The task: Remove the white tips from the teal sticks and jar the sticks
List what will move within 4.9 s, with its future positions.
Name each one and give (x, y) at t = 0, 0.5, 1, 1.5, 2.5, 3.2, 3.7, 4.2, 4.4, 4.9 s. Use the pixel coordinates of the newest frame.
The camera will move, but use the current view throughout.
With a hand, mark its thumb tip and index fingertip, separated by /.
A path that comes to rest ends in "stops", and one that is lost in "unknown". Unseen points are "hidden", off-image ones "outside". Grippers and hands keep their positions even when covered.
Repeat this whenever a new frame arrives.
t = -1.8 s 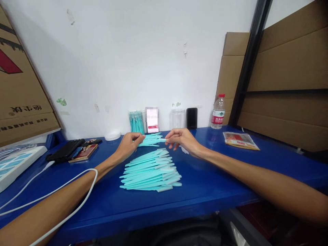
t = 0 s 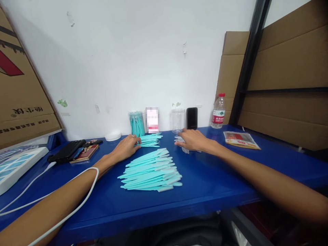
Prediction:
teal stick: hidden hidden hidden hidden (144, 130) (145, 132) (147, 132) (150, 133) stops
teal stick: hidden hidden hidden hidden (140, 125) (143, 125) (144, 124) (147, 125) stops
left hand: (140, 146)/(141, 145) (140, 145)/(140, 146) (139, 143)/(138, 146) (139, 140)/(139, 142) (138, 132)/(137, 134) (140, 133)/(139, 135) (141, 133)/(140, 136) (143, 134)/(142, 137) stops
right hand: (176, 143)/(180, 138) (182, 144)/(182, 144) (182, 144)/(182, 143) (183, 144)/(182, 143) (180, 140)/(182, 141) (176, 128)/(179, 128) (179, 122)/(185, 129) (177, 118)/(188, 132) (175, 120)/(186, 133) (175, 124)/(178, 132)

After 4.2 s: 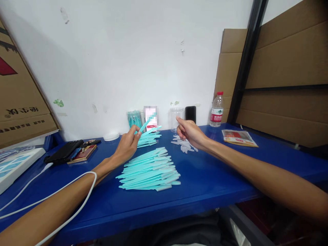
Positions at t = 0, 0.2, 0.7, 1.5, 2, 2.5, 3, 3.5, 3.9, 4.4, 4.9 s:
teal stick: (149, 132) (151, 132) (151, 132) (151, 133) (152, 133) (153, 134) (152, 133) (152, 134) (155, 137) (155, 140) (149, 154)
teal stick: (145, 124) (147, 125) (146, 125) (147, 125) (149, 126) (151, 126) (149, 125) (150, 125) (156, 128) (153, 126) (141, 123)
translucent white tip: hidden hidden hidden hidden hidden hidden hidden hidden (165, 135) (164, 138) (161, 150)
left hand: (141, 133)/(141, 136) (142, 134)/(142, 136) (142, 134)/(142, 137) (143, 134)/(142, 137) (143, 134)/(143, 137) (145, 135)/(144, 138) (144, 135)/(143, 137) (144, 135)/(143, 138) (148, 138)/(147, 141) (147, 135)/(145, 139) (138, 132)/(138, 134)
right hand: (176, 117)/(186, 130) (174, 119)/(185, 132) (174, 123)/(176, 131) (170, 125)/(172, 134) (170, 126)/(171, 135) (170, 126)/(172, 135) (171, 125)/(172, 134) (171, 125)/(172, 133) (166, 131)/(167, 139) (165, 137)/(167, 140) (162, 152)/(164, 155)

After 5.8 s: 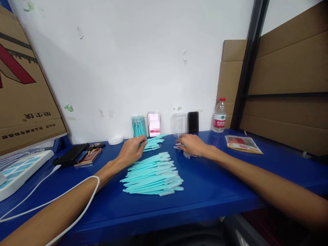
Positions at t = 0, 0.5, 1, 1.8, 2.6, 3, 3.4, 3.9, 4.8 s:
teal stick: (153, 139) (155, 138) (155, 138) (157, 138) (156, 140) (157, 140) (159, 144) (152, 153) hidden
translucent white tip: hidden hidden hidden (171, 137) (170, 138) (168, 140) (168, 141) (165, 148) hidden
left hand: (146, 143)/(147, 144) (145, 142)/(147, 144) (145, 142)/(147, 145) (146, 143)/(147, 146) (146, 142)/(147, 145) (147, 144)/(148, 146) (151, 148)/(152, 150) (142, 136)/(142, 141) (141, 151)/(142, 152)
right hand: (178, 146)/(177, 144) (178, 147)/(179, 149) (182, 147)/(174, 145) (175, 138)/(175, 137) (174, 140)/(174, 138) (173, 142)/(173, 139) (172, 143)/(173, 140) (170, 148)/(172, 148) (178, 139)/(179, 140)

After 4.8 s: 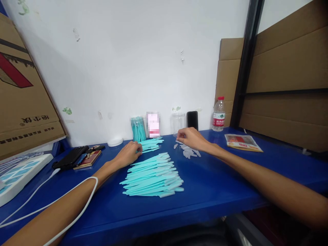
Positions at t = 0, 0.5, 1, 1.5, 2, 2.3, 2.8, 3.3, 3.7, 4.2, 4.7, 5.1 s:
teal stick: hidden (150, 142) (153, 141) (155, 142) (156, 143) (157, 145) (159, 147) (158, 147) (159, 146) (153, 141) stops
translucent white tip: hidden hidden (171, 138) (169, 143) (168, 143) (167, 143) (167, 143) (167, 144) (168, 145) (170, 139) (169, 138) (168, 139)
left hand: (141, 153)/(142, 153) (142, 145)/(142, 150) (144, 143)/(145, 146) (145, 143)/(146, 147) (146, 144)/(146, 148) (149, 146)/(149, 150) (152, 150)/(152, 152) (151, 150)/(152, 152) (149, 146)/(150, 150) (144, 143)/(143, 147) stops
right hand: (178, 139)/(179, 141) (180, 148)/(176, 148) (173, 140)/(166, 135) (171, 141)/(173, 139) (170, 142)/(174, 140) (169, 144)/(173, 142) (170, 144)/(173, 142) (170, 144)/(173, 142) (169, 143)/(171, 145) (173, 140)/(174, 139) stops

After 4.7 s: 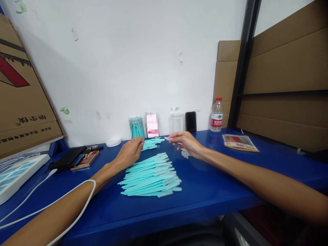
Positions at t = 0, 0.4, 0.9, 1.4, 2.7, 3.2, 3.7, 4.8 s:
teal stick: (152, 141) (153, 141) (156, 145) (151, 149) hidden hidden hidden hidden
translucent white tip: (167, 138) (166, 139) (166, 144) (163, 148) hidden hidden hidden hidden
left hand: (143, 143)/(143, 148) (143, 143)/(143, 148) (148, 147)/(149, 151) (140, 136)/(142, 141) (138, 151)/(142, 147) (139, 150)/(141, 149) (137, 147)/(139, 149) (146, 146)/(147, 148)
right hand: (171, 140)/(170, 139) (170, 141)/(170, 140) (169, 145)/(169, 144) (166, 149)/(167, 148) (183, 135)/(186, 138) (183, 155)/(183, 152) (180, 149)/(181, 148) (173, 141)/(172, 139)

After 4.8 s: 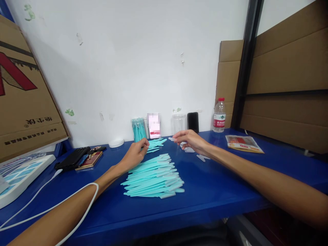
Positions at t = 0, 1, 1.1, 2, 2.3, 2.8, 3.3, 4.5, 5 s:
teal stick: (156, 143) (158, 148) (158, 148) (156, 158) (155, 157) hidden hidden hidden hidden
teal stick: hidden hidden hidden hidden hidden hidden (153, 151) (156, 144) (157, 144)
translucent white tip: (171, 139) (170, 144) (170, 144) (166, 155) (166, 155) hidden hidden hidden hidden
left hand: (148, 147)/(149, 149) (150, 148)/(151, 151) (151, 148)/(151, 151) (151, 157)/(150, 161) (148, 161)/(148, 164) (148, 151)/(145, 154) (149, 152)/(149, 152) (149, 147)/(148, 151) (150, 147)/(149, 152)
right hand: (176, 142)/(174, 140) (172, 141)/(173, 144) (172, 141)/(173, 144) (176, 136)/(177, 141) (179, 137)/(182, 141) (183, 146)/(184, 143) (178, 147)/(179, 147) (172, 147)/(171, 148) (173, 142)/(172, 143)

